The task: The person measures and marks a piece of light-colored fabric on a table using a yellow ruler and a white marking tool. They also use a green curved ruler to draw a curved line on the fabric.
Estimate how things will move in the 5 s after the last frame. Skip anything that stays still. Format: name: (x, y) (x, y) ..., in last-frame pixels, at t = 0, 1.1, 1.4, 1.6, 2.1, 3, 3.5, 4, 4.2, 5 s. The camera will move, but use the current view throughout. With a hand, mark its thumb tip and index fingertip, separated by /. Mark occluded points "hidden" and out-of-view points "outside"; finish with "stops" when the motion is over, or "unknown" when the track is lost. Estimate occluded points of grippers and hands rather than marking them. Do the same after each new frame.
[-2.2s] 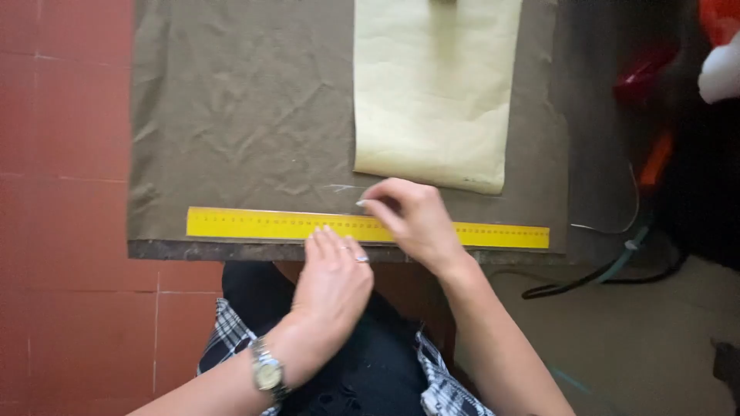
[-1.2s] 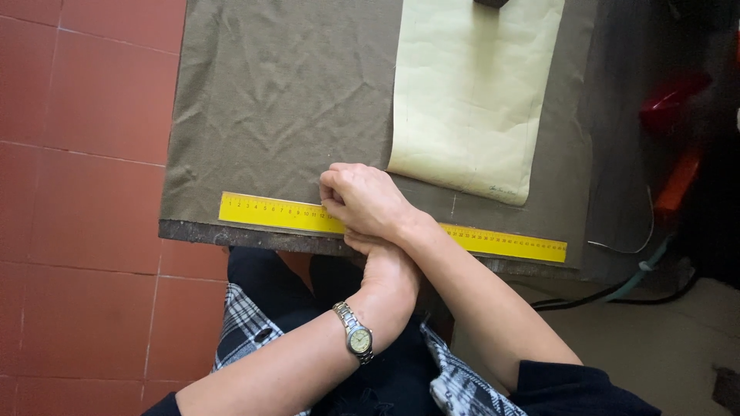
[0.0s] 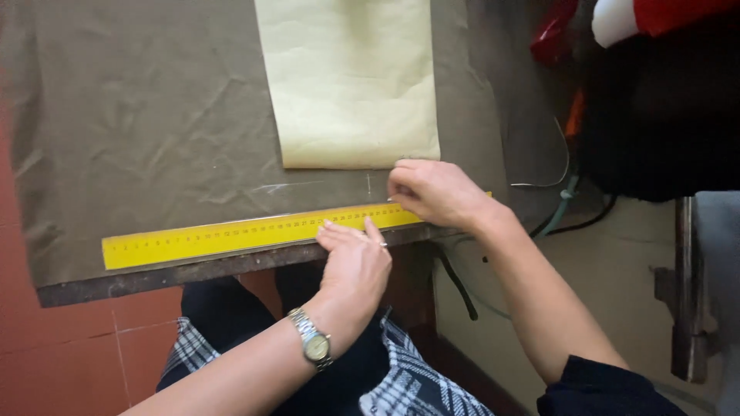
yellow straight ruler: (306, 228) (321, 224) (319, 224) (322, 223) (320, 222) (464, 207) (389, 223) (384, 224) (381, 225) (366, 230)
small white tailor's chalk: (391, 200) (451, 190) (464, 188) (474, 186) (493, 184) (498, 223) (496, 218) (493, 216) (481, 220) (447, 225)
left hand: (365, 246)/(369, 225) (408, 255)/(417, 211) (429, 265)/(416, 213) (426, 262)/(417, 211) (420, 242)/(437, 200) (433, 207)/(426, 207) (419, 202)/(440, 205) (428, 199)/(456, 209) (434, 197)/(457, 209) (432, 200)/(444, 212)
right hand: (398, 203)/(400, 196) (458, 189)/(456, 187) (441, 191)/(442, 189) (452, 187)/(450, 188) (496, 187)/(493, 181) (500, 222)/(498, 225) (499, 218)/(496, 222) (496, 216)/(495, 222) (484, 218)/(484, 223) (452, 230)/(450, 235)

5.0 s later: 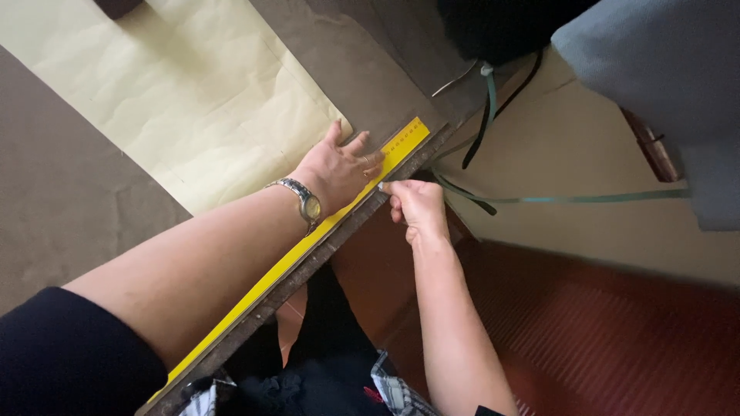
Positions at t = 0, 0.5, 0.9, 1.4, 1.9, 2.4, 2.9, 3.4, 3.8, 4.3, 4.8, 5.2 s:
yellow straight ruler: (311, 243) (310, 244) (309, 245) (312, 243) (297, 246) (294, 258) (288, 259) (273, 274) (272, 281) (283, 265) (272, 273) (281, 260)
small white tailor's chalk: (382, 186) (372, 193) (368, 198) (356, 208) (353, 216) (343, 220) (293, 267) (312, 249) (285, 275) (275, 282) (261, 296) (223, 340)
left hand: (348, 179)/(371, 177) (345, 184)/(372, 179) (345, 184)/(371, 180) (345, 182)/(372, 178) (329, 196)/(352, 194) (323, 206)/(352, 196) (320, 211)/(341, 203) (290, 239)/(317, 224) (291, 237)/(317, 223) (248, 283)/(299, 248) (246, 271)/(296, 253) (259, 272)/(283, 258)
right hand: (389, 187)/(390, 192) (377, 194)/(379, 200) (372, 197)/(374, 204) (360, 207)/(363, 213) (356, 215)/(357, 221) (349, 219)/(349, 223) (295, 268)/(300, 270) (317, 248)/(319, 254) (289, 275)/(290, 277) (277, 283)/(278, 283) (263, 299)/(265, 300) (226, 344)/(230, 341)

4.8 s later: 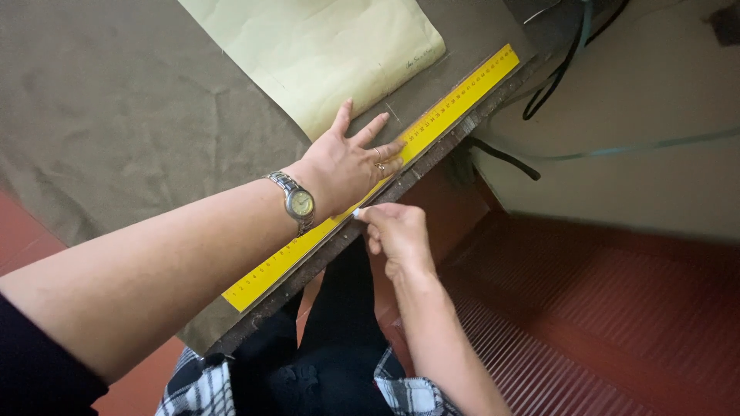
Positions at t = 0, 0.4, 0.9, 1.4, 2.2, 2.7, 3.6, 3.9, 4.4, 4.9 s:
yellow straight ruler: (377, 185) (385, 172) (373, 176) (382, 234) (195, 233) outside (217, 285) (235, 296) (247, 308) (255, 299)
small white tailor's chalk: (357, 213) (324, 251) (494, 156) (524, 83) (358, 145) (259, 198) (459, 173) (450, 159) (419, 173) (428, 170)
left hand: (355, 178)/(399, 167) (366, 182)/(384, 173) (320, 229)/(314, 212) (359, 253)/(345, 264) (139, 332)/(33, 368) (77, 368)/(75, 338) (175, 334)/(151, 327) (182, 342)/(164, 344) (157, 359)/(156, 357) (171, 364)/(166, 370)
right hand: (361, 214)/(361, 217) (328, 254)/(329, 253) (493, 156)/(503, 159) (526, 85)/(523, 68) (364, 145)/(357, 145) (263, 200)/(263, 200) (459, 180)/(460, 172) (451, 164)/(449, 159) (428, 172)/(431, 170) (427, 171)/(432, 169)

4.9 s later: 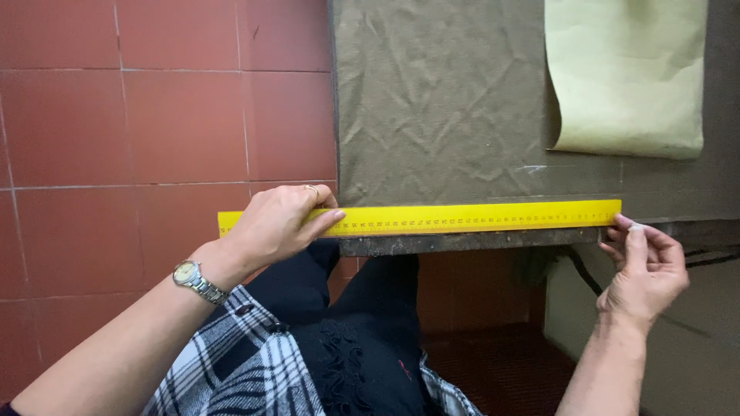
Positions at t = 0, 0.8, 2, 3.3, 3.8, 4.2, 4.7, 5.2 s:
yellow straight ruler: (419, 220) (417, 218) (450, 227) (526, 228) (484, 237) outside (669, 340) (676, 342)
small white tailor's chalk: (636, 228) (635, 227) (655, 228) (707, 282) outside outside (682, 361) (650, 369)
left hand: (341, 215)/(325, 217) (338, 214)/(328, 215) (549, 250)/(562, 236) (543, 241)/(549, 208) (475, 246)/(470, 232) outside (666, 231)/(657, 213) (651, 228)/(678, 204)
right hand: (636, 228)/(641, 229) (636, 227)/(641, 230) (657, 229)/(659, 227) (711, 285)/(707, 286) outside outside (687, 369)/(677, 364) (657, 377)/(648, 374)

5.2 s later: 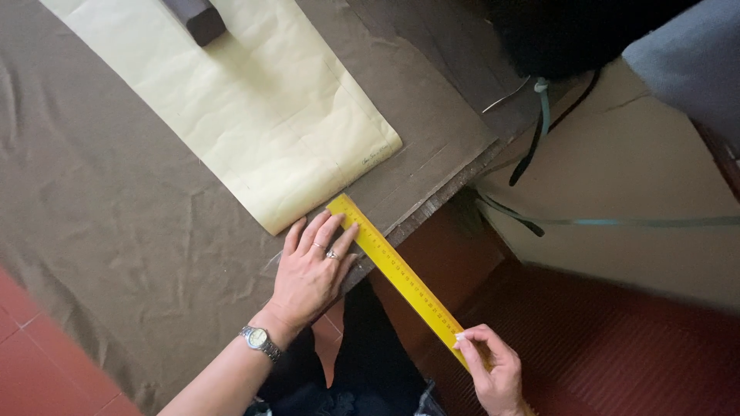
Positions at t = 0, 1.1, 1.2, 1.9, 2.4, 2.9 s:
yellow straight ruler: (439, 319) (438, 308) (438, 309) (437, 306) (424, 304) (407, 300)
small white tailor's chalk: (459, 337) (456, 323) (456, 322) (456, 321) (377, 205) (338, 185)
left hand: (356, 253)/(357, 224) (358, 249)/(363, 220) (357, 248)/(363, 220) (360, 247)/(364, 220) (362, 250)/(359, 225) (364, 276)/(360, 236)
right hand: (465, 342)/(461, 342) (459, 327)/(455, 328) (460, 327)/(456, 327) (459, 325)/(456, 328) (378, 207)/(374, 204) (339, 186)/(345, 188)

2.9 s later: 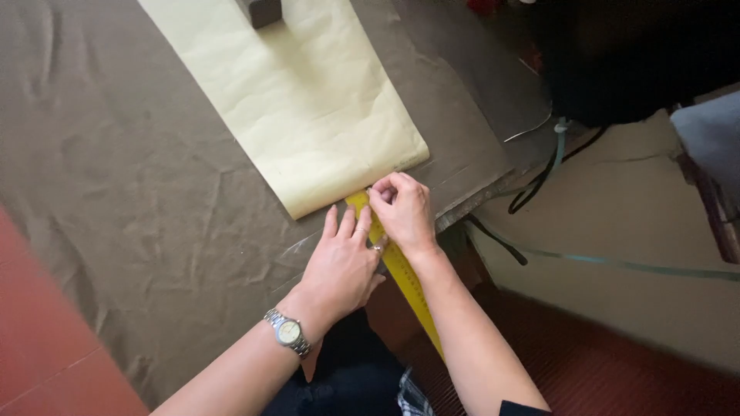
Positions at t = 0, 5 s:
yellow straight ruler: (421, 310) outside
left hand: (382, 281)/(382, 242) outside
right hand: (371, 192)/(376, 194) outside

